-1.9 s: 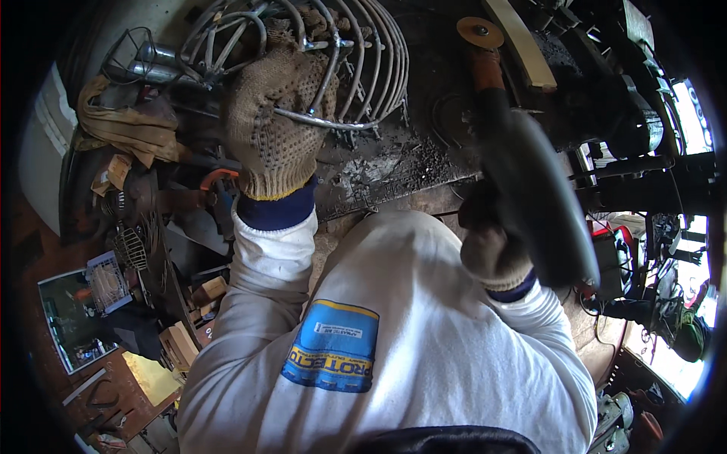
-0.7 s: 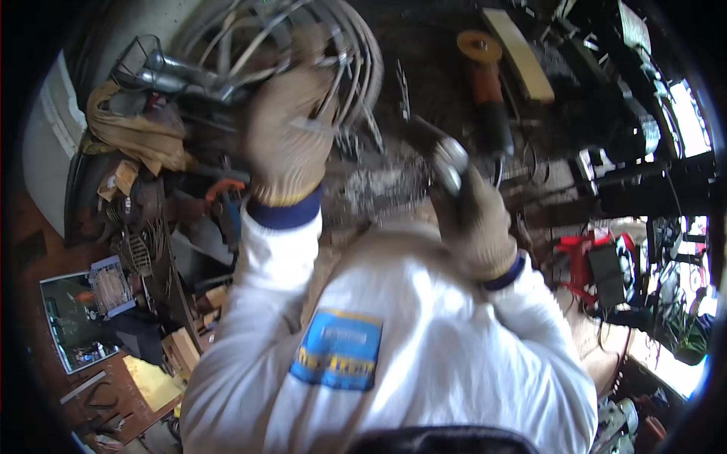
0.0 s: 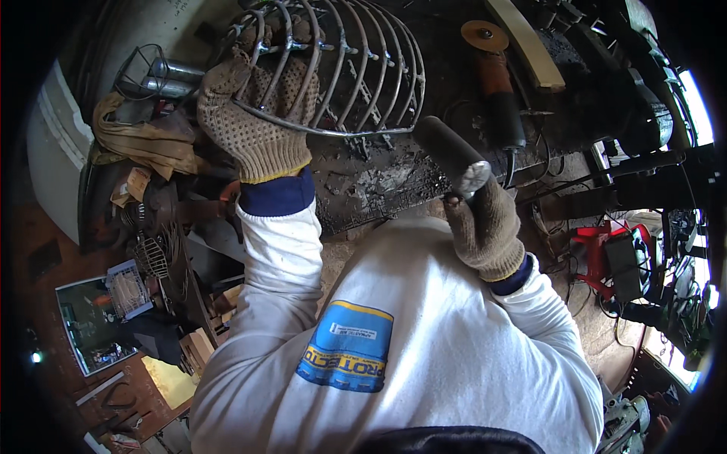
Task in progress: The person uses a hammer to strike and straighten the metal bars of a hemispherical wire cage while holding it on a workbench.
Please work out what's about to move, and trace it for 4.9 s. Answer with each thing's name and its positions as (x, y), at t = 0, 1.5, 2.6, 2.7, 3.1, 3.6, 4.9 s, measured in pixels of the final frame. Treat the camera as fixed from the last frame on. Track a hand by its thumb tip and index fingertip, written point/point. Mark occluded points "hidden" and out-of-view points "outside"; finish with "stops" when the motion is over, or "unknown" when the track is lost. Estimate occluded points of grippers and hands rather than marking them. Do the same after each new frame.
hemispherical wire cage: (329, 62) (336, 67) (365, 78) (371, 78) (381, 96) (380, 98) (353, 70)
metal hammer with cylindrical head: (457, 168) (452, 164) (497, 131) (489, 132) (491, 138) (486, 142) (438, 148)
left hand: (213, 80)/(240, 31) (223, 77)/(241, 41) (231, 77)/(255, 48) (240, 75)/(269, 46) (267, 78)/(296, 53) (267, 81)/(295, 55) (254, 88)/(270, 42)
right hand: (443, 199)/(459, 167) (439, 199)/(453, 167) (479, 134)/(469, 125) (479, 132)/(467, 120) (476, 140)/(461, 121) (470, 138)/(458, 126) (435, 209)/(444, 172)

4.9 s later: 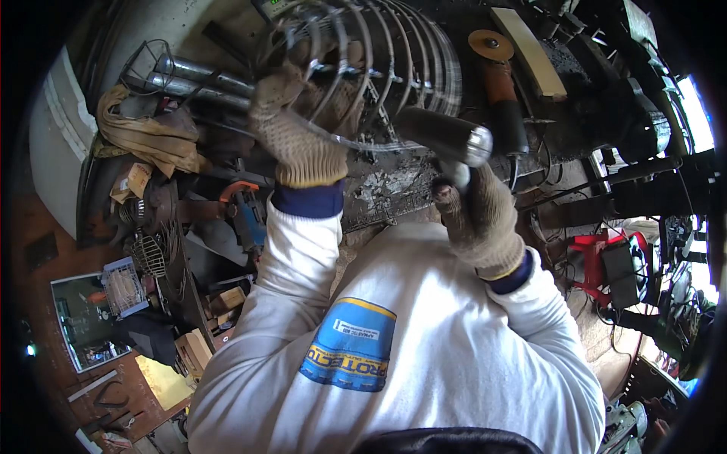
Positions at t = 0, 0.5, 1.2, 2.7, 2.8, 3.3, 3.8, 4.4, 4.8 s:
hemispherical wire cage: (369, 70) (376, 80) (423, 102) (443, 105) (445, 102) (446, 104) (436, 101) (326, 81) (317, 82)
metal hammer with cylindrical head: (450, 150) (522, 132) (533, 128) (549, 119) (555, 118) (552, 120) (557, 115) (470, 93) (442, 108)
left hand: (269, 83)/(289, 38) (257, 78)/(286, 40) (301, 53)/(344, 32) (330, 86)/(366, 84) (332, 88)/(365, 80) (337, 103)/(369, 91) (302, 81)/(343, 72) (253, 126)/(270, 100) (254, 138)/(267, 115)
right hand: (447, 209)/(456, 174) (503, 138)/(497, 124) (522, 129)/(497, 105) (541, 129)/(514, 102) (550, 131)/(520, 99) (549, 138)/(524, 104) (536, 140)/(521, 99) (457, 90)/(463, 96) (436, 113)/(454, 101)

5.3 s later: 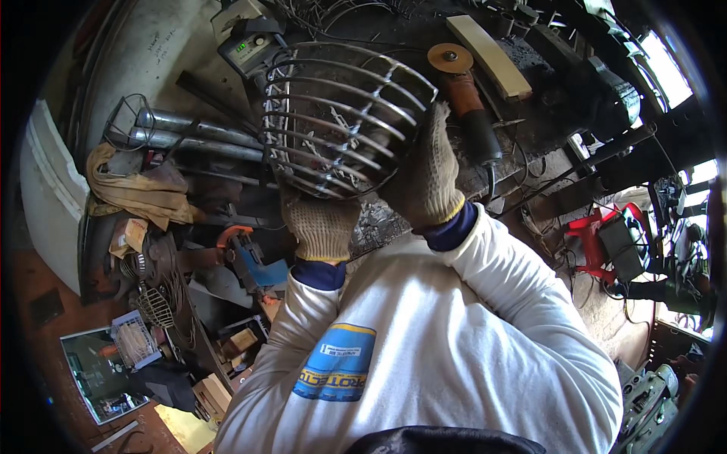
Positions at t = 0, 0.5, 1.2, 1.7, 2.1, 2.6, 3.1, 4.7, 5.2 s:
hemispherical wire cage: (344, 117) (369, 130) (430, 145) (363, 172) (294, 143) (330, 125) (297, 114) (358, 105) (355, 105)
metal hammer with cylindrical head: (433, 156) (452, 187) (452, 187) (452, 187) (437, 146) (420, 134) (454, 145) (461, 202) (468, 199)
left hand: (282, 172)/(306, 140) (297, 170)/(308, 142) (366, 195)/(376, 160) (290, 190)/(298, 164) (242, 168)/(244, 151) (263, 152)/(283, 128) (255, 126)/(265, 100) (279, 124)/(283, 87) (280, 119)/(301, 85)
right hand: (446, 103)/(381, 99) (466, 92)/(429, 96) (440, 122)/(416, 132) (394, 81)/(388, 109) (416, 124)/(427, 120) (421, 158)/(424, 151) (441, 175)/(458, 156) (454, 223)/(471, 184) (437, 208)/(442, 175)

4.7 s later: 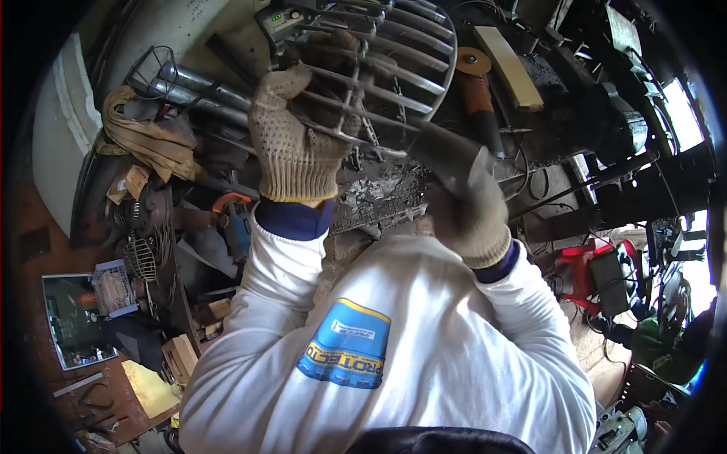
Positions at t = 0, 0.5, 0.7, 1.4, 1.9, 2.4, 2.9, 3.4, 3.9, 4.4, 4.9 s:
hemispherical wire cage: (373, 70) (370, 72) (366, 72) (374, 65) (380, 61) (361, 60) (359, 74) (353, 83) (335, 70) (360, 77) (369, 77)
metal hammer with cylindrical head: (452, 161) (461, 164) (499, 173) (470, 167) (445, 145) (485, 177) (478, 163) (531, 167) (473, 166) (596, 298) (475, 168)
left hand: (301, 74)/(311, 45) (302, 73)/(326, 49) (297, 73)/(317, 48) (297, 59)/(323, 43) (308, 56)/(332, 42) (268, 63)/(291, 41) (281, 71)/(304, 51) (284, 75)/(305, 55) (279, 70)/(299, 54) (298, 65)/(312, 56) (296, 53)/(310, 42)
right hand: (445, 189)/(465, 157) (432, 179)/(440, 147) (443, 192)/(460, 157) (438, 172)/(437, 143) (450, 186)/(455, 154) (453, 185)/(464, 158) (444, 182)/(454, 150) (484, 181)/(485, 146) (445, 169)/(430, 136) (433, 166)/(431, 137) (445, 168)/(436, 136)

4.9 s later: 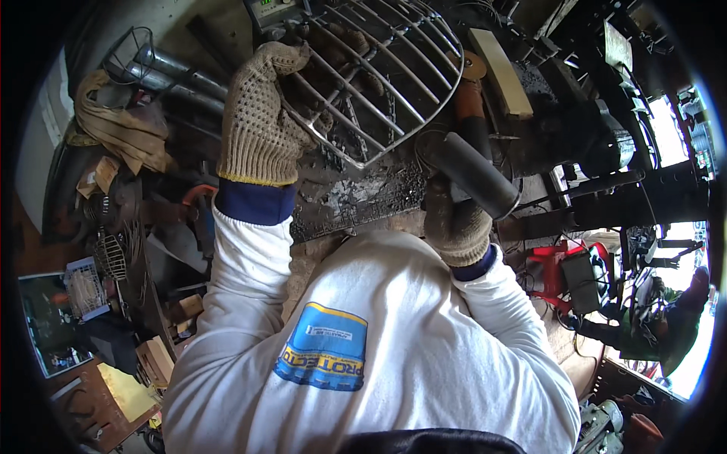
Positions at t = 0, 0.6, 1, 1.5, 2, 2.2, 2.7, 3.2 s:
hemispherical wire cage: (373, 77) (362, 77) (336, 67) (358, 86) (358, 89) (366, 87) (364, 84) (354, 72)
metal hammer with cylindrical head: (471, 182) (566, 291) (481, 172) (478, 181) (469, 175) (561, 296) (468, 177) (462, 159)
left hand: (294, 42)/(310, 31) (303, 43)/(312, 44) (252, 49)/(281, 33) (275, 56)/(297, 47) (289, 59)/(315, 49) (296, 58)/(318, 50) (274, 60)/(293, 43) (299, 56)/(309, 48)
right hand: (441, 181)/(438, 148) (449, 207)/(447, 190) (448, 192)/(463, 161) (439, 197)/(452, 164) (454, 199)/(459, 168) (449, 187)/(455, 165) (438, 175)/(438, 143) (445, 191)/(453, 191)

